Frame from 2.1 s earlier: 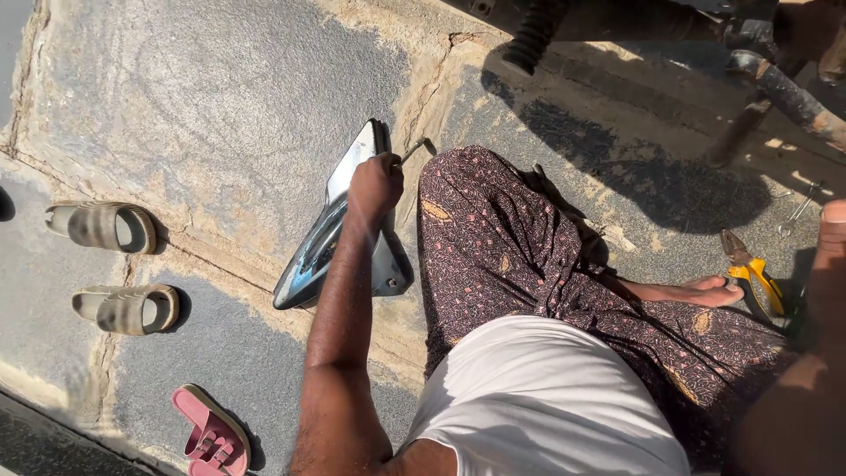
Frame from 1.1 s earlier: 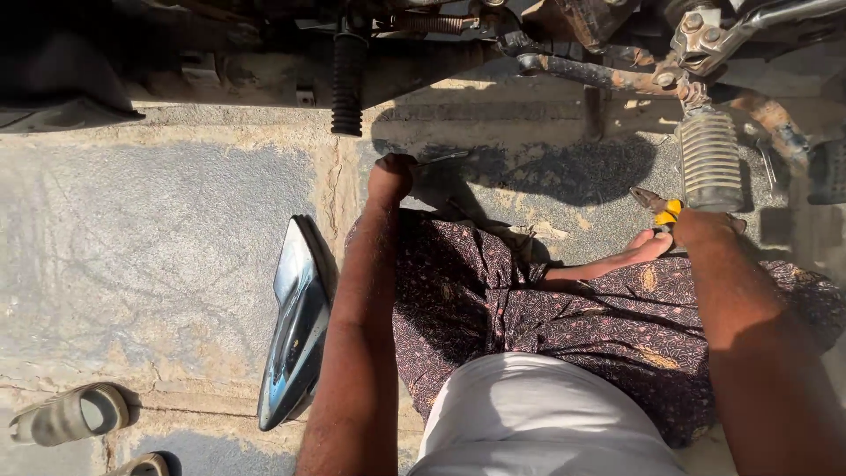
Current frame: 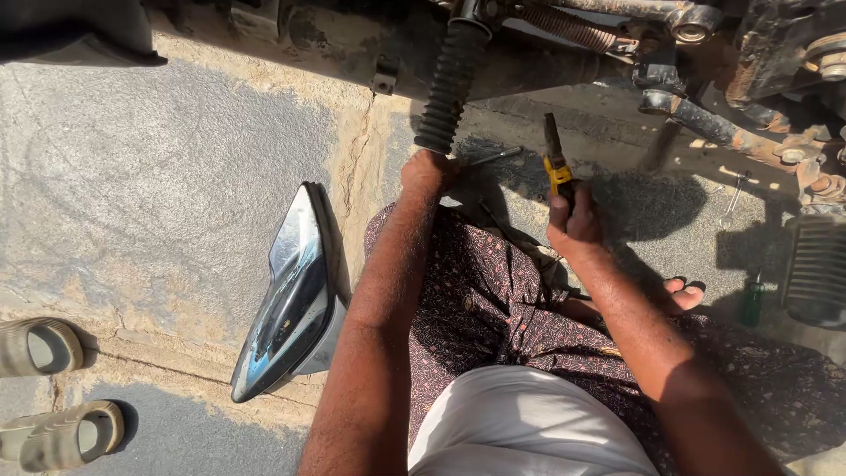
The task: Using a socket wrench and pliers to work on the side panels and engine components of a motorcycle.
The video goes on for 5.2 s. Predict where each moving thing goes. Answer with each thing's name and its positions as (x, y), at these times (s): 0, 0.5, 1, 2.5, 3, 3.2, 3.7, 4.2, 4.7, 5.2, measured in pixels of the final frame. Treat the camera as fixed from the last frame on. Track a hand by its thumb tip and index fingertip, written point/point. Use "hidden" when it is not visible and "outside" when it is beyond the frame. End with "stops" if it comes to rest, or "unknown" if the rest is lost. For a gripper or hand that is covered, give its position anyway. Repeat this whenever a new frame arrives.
L-shaped metal socket wrench: (481, 160) (483, 160) (482, 159) (475, 160) (480, 167) (486, 166) (480, 168) (478, 163) (498, 164) (542, 254)
yellow and black pliers: (558, 169) (540, 165) (569, 140) (554, 169) (532, 171) (565, 153) (535, 168) (575, 138) (591, 213) (619, 215)
left hand: (460, 165)/(440, 165) (461, 169)/(438, 170) (456, 170)/(438, 169) (452, 165)/(425, 162) (456, 174)/(434, 172) (455, 175)/(435, 174) (453, 177)/(433, 176) (455, 177)/(427, 180) (464, 176)/(440, 184) (517, 258)/(514, 255)
right hand: (555, 195)/(562, 190) (547, 181)/(549, 202) (569, 168)/(568, 180) (553, 195)/(553, 202) (539, 183)/(545, 200) (562, 179)/(565, 188) (542, 177)/(545, 202) (585, 158)/(564, 180) (607, 225)/(608, 239) (616, 257)/(638, 248)

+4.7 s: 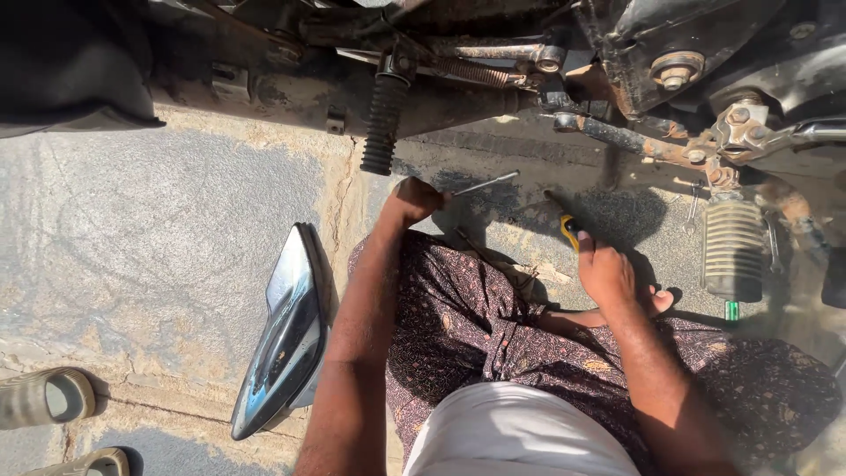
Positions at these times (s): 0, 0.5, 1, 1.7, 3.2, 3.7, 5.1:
L-shaped metal socket wrench: (478, 186) (512, 261) (538, 267) hidden hidden hidden hidden
yellow and black pliers: (568, 226) (599, 227) (597, 224) (581, 220) (571, 222) (556, 229) (583, 219)
left hand: (447, 199)/(428, 208) (488, 265)/(488, 264) (514, 280)/(507, 284) unknown
right hand: (582, 235)/(588, 251) (600, 268)/(622, 259) (592, 251)/(613, 245) (569, 233)/(581, 232) (545, 230)/(559, 230) (537, 235)/(547, 235) (566, 230)/(581, 222)

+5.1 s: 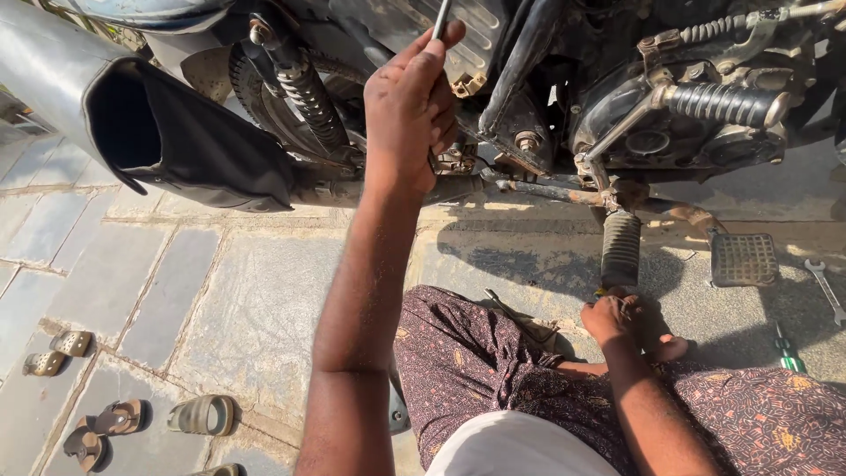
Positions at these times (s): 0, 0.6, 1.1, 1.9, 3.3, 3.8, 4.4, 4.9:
L-shaped metal socket wrench: (442, 20) (245, 67) (239, 73) (240, 82) (295, 161) (221, 75) (218, 74) (201, 79)
yellow and black pliers: (601, 292) (611, 283) (630, 284) (635, 287) (581, 311) stops
left hand: (425, 44)/(456, 20) (240, 88)/(236, 83) (238, 93)/(234, 80) (243, 97)/(248, 98) (268, 77)/(306, 92) (282, 98)/(303, 107) (241, 103)/(269, 91) (193, 118)/(250, 134)
right hand: (587, 304)/(610, 299) (598, 304)/(624, 285) (614, 307)/(642, 279) (621, 330)/(643, 315) (498, 297)/(509, 287) (147, 160)/(162, 132) (140, 130)/(197, 140) (156, 180)/(218, 166)

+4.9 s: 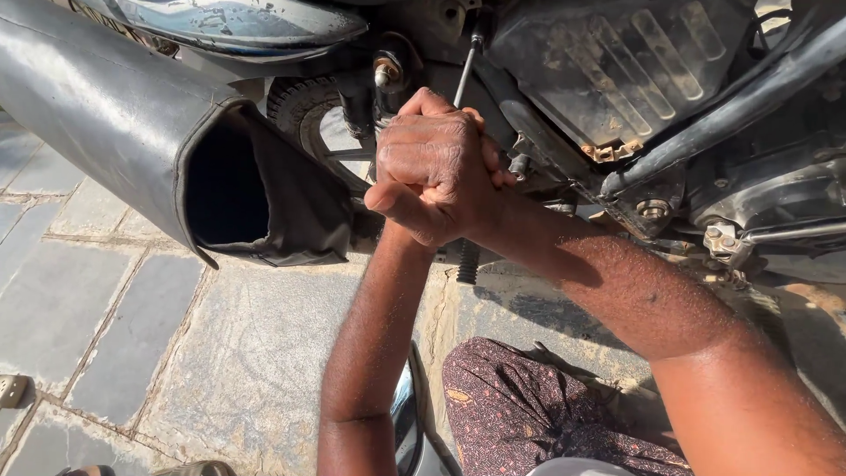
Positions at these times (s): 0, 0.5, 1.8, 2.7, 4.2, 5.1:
L-shaped metal socket wrench: (464, 79) (465, 82) (504, 81) (496, 110) (468, 138) (459, 151)
left hand: (458, 135)/(469, 160) (434, 144)/(471, 112) (496, 82)/(526, 108) (494, 57)/(496, 96) (474, 73)/(483, 106) (469, 64)/(483, 91)
right hand: (373, 215)/(404, 193) (337, 222)/(418, 201) (514, 221)/(488, 192) (493, 206)/(467, 190) (369, 240)/(411, 221) (409, 253)/(449, 192)

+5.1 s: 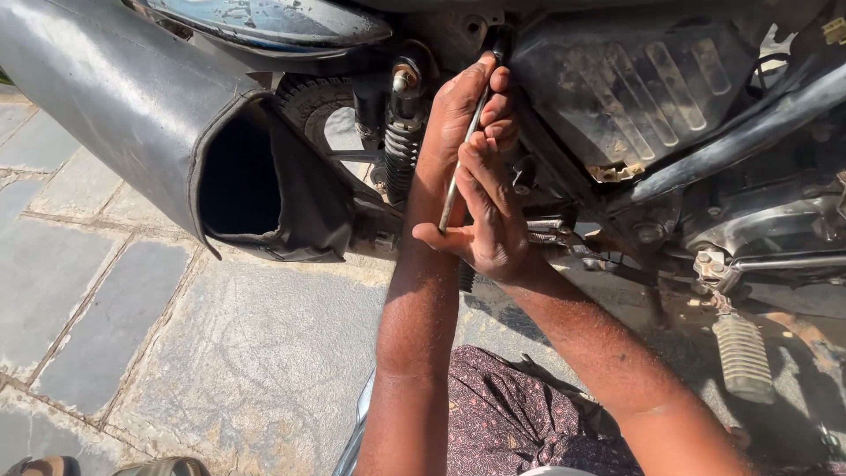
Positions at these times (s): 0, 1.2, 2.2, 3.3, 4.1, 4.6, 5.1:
L-shaped metal socket wrench: (469, 136) (486, 85) (482, 104) (509, 94) hidden hidden hidden
left hand: (482, 54)/(494, 81) (470, 48)/(495, 64) (436, 164)/(411, 180) (499, 152)/(479, 128) unknown
right hand: (415, 232)/(459, 172) (400, 202)/(439, 189) (463, 157)/(440, 128) (580, 266)/(571, 248) (602, 224)/(601, 213) (595, 227)/(590, 216) (587, 237)/(582, 225)

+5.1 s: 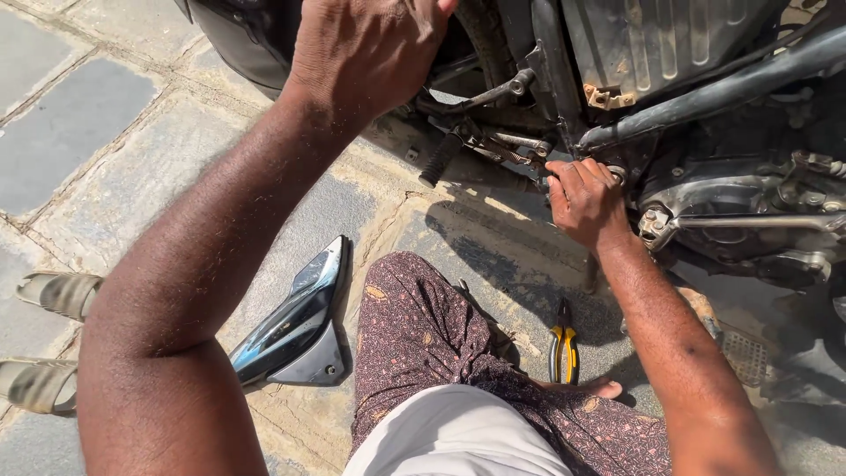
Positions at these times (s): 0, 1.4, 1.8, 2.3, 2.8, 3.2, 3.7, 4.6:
right hand: (553, 179)/(552, 165) (544, 189)/(542, 180) (542, 189)/(540, 180) (544, 192)/(540, 181) (543, 192)/(540, 181) (544, 192)/(539, 182) (549, 48)/(510, 48) outside

